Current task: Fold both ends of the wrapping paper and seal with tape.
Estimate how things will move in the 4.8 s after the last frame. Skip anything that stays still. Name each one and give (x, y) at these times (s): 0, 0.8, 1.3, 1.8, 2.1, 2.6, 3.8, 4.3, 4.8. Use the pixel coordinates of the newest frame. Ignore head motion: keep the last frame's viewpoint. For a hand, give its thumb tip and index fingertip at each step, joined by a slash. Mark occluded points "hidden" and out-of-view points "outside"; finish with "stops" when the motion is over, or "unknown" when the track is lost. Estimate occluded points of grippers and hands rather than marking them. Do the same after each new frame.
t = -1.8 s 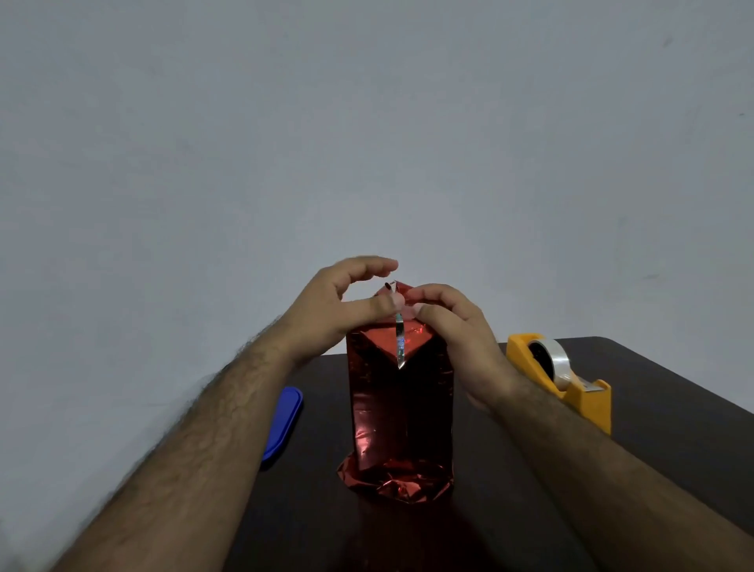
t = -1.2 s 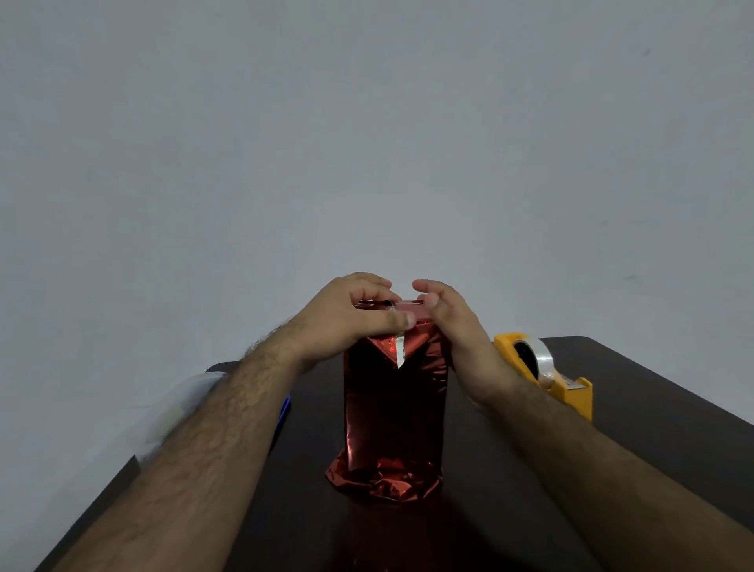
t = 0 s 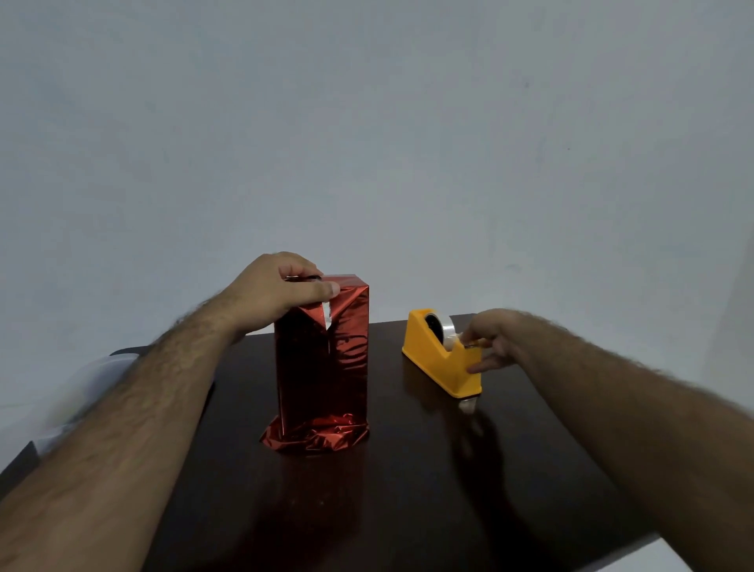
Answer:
strip of clear tape: hidden hidden hidden (466, 347) (388, 272) (302, 268) (313, 276) stops
left hand: (336, 286)/(326, 288) (334, 283)/(328, 290) (332, 282)/(327, 289) (333, 284)/(327, 291) (335, 286)/(326, 296) (340, 286)/(321, 293) (339, 284)/(327, 287) (333, 280)/(323, 291) (285, 237)/(303, 246)
right hand: (465, 346)/(470, 339) (474, 361)/(479, 360) (472, 360)/(476, 360) (470, 344)/(471, 352) (395, 269)/(392, 277) (326, 272)/(319, 277) (342, 280)/(375, 271) (343, 267)/(350, 264) (331, 306)/(310, 257)

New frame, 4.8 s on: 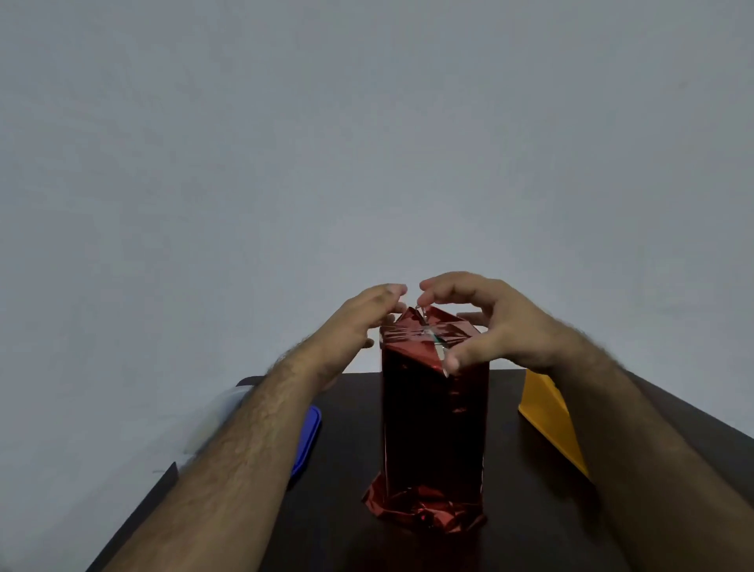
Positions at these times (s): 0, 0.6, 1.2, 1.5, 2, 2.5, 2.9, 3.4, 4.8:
box wrapped in red foil paper: (434, 421) (428, 414) (440, 402) (440, 400) (442, 398) (453, 400) stops
left hand: (397, 285)/(414, 291) (405, 316)/(398, 293) (423, 308)/(414, 287) (432, 313)/(419, 288) (434, 308)/(428, 275) (438, 324)/(423, 275) (437, 321)/(423, 275) (428, 304)/(423, 281) (428, 304)/(422, 279)
right hand: (447, 364)/(423, 306) (427, 326)/(421, 311) (444, 296)/(442, 277) (454, 300)/(466, 263) (457, 299)/(461, 253) (451, 308)/(452, 237) (462, 302)/(430, 223) (459, 300)/(427, 249) (456, 295)/(432, 244)

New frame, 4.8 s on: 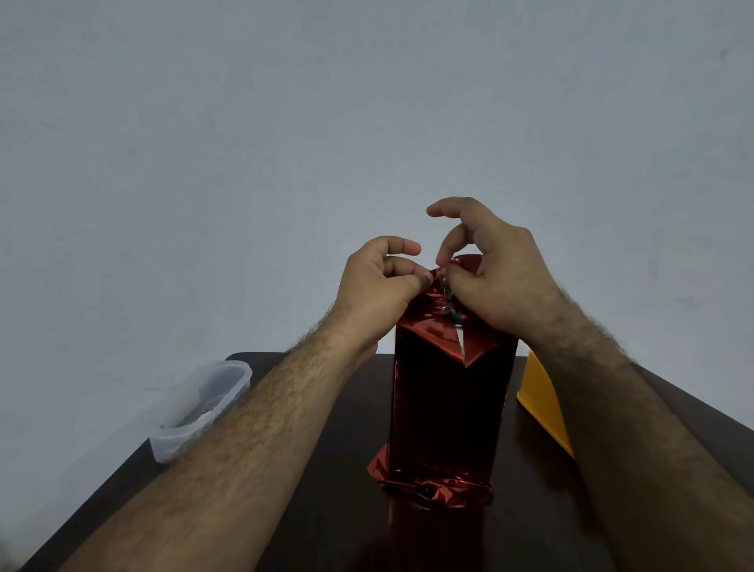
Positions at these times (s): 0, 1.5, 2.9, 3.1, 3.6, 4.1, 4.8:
box wrapped in red foil paper: (449, 387) (420, 399) (429, 375) (431, 373) (433, 374) (433, 377) (431, 380)
left hand: (424, 279)/(418, 252) (458, 342)/(443, 313) (445, 253)/(433, 272) (428, 227)/(426, 245) (417, 268)/(411, 256) (447, 275)/(422, 278) (429, 280)/(433, 278)
right hand: (455, 270)/(430, 211) (463, 228)/(471, 252) (447, 295)/(453, 290) (451, 295)/(456, 293) (440, 272)/(453, 283) (446, 271)/(452, 275) (440, 270)/(440, 264)

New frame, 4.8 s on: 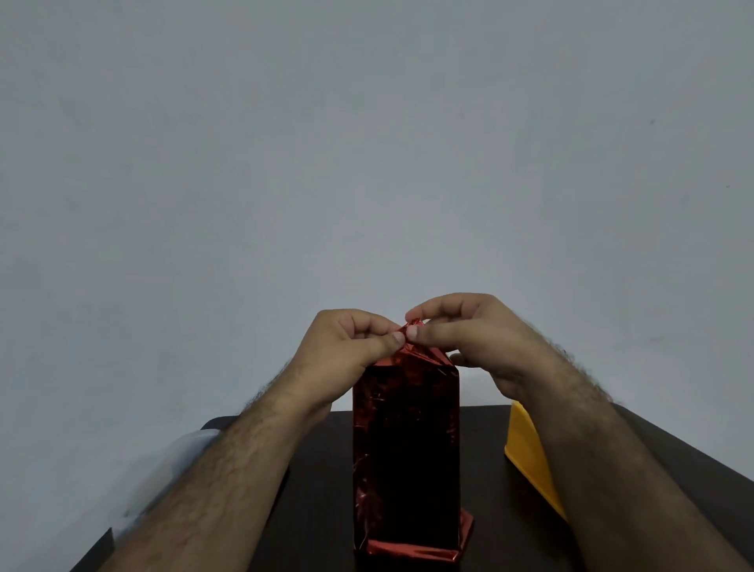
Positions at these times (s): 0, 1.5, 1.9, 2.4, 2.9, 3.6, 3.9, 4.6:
box wrapped in red foil paper: (406, 446) (411, 459) stops
left hand: (400, 341)/(404, 339) (395, 362)/(405, 330) (405, 357)/(416, 337) (391, 352)/(434, 351) (439, 372)/(441, 355) (456, 409)/(439, 358) (443, 414)/(438, 357) (429, 405)/(437, 364)
right hand: (409, 332)/(409, 325) (415, 360)/(419, 352) (424, 364)/(429, 340) (426, 368)/(425, 347) (433, 356)/(434, 356) (439, 353)/(434, 351) (445, 343)/(440, 346) (574, 455)/(595, 449)

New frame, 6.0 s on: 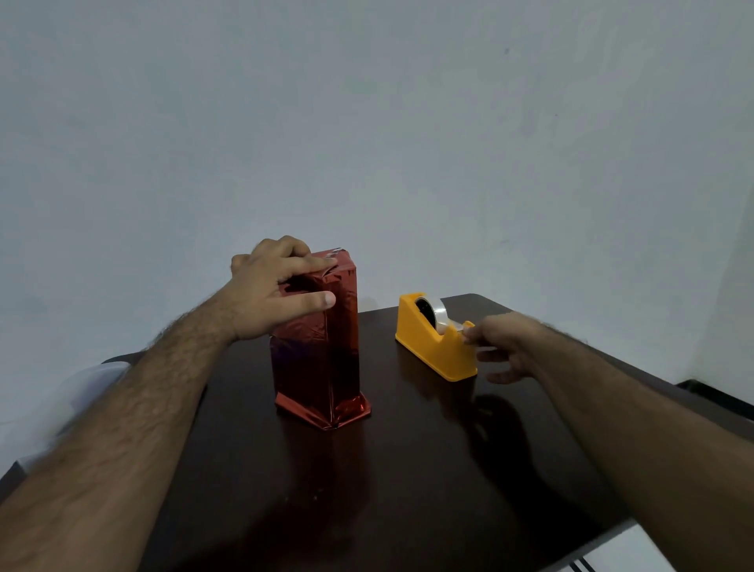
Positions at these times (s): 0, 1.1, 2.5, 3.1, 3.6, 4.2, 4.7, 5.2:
strip of clear tape: hidden (331, 232) (338, 264) (343, 267) (342, 266) hidden hidden hidden
right hand: (463, 341)/(466, 340) (344, 232)/(338, 230) (343, 264)/(359, 256) (352, 271)/(373, 273) (344, 258)/(350, 259) (333, 266)/(345, 273) (332, 263)/(343, 276) (336, 262)/(342, 281)

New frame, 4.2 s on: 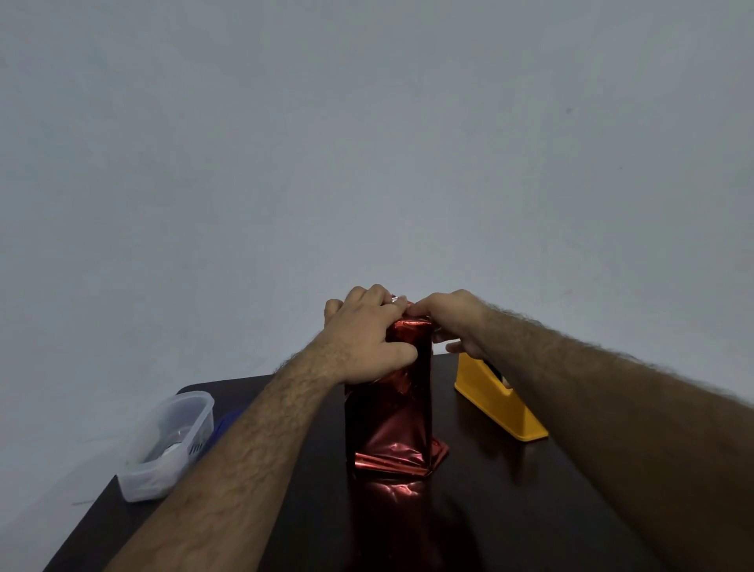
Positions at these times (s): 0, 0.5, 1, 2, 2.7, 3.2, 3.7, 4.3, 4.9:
box wrapped in red foil paper: (390, 392) (390, 392) (389, 390) (406, 399) (395, 383) stops
strip of clear tape: hidden hidden hidden hidden hidden hidden (554, 393) (500, 318) (438, 279)
left hand: (405, 347)/(407, 300) (406, 345)/(408, 302) (410, 346)/(404, 305) (455, 332)/(443, 316) (536, 400)/(520, 402) (535, 396)/(512, 386) (519, 397)/(509, 377) (509, 317)/(491, 319) (424, 285)/(430, 295)
right hand: (407, 313)/(415, 320) (406, 311)/(413, 323) (410, 310)/(414, 329) (524, 377)/(534, 385) (544, 384)/(535, 384) (537, 389)/(545, 395) (558, 388)/(555, 392) (508, 310)/(498, 312) (446, 273)/(440, 274)

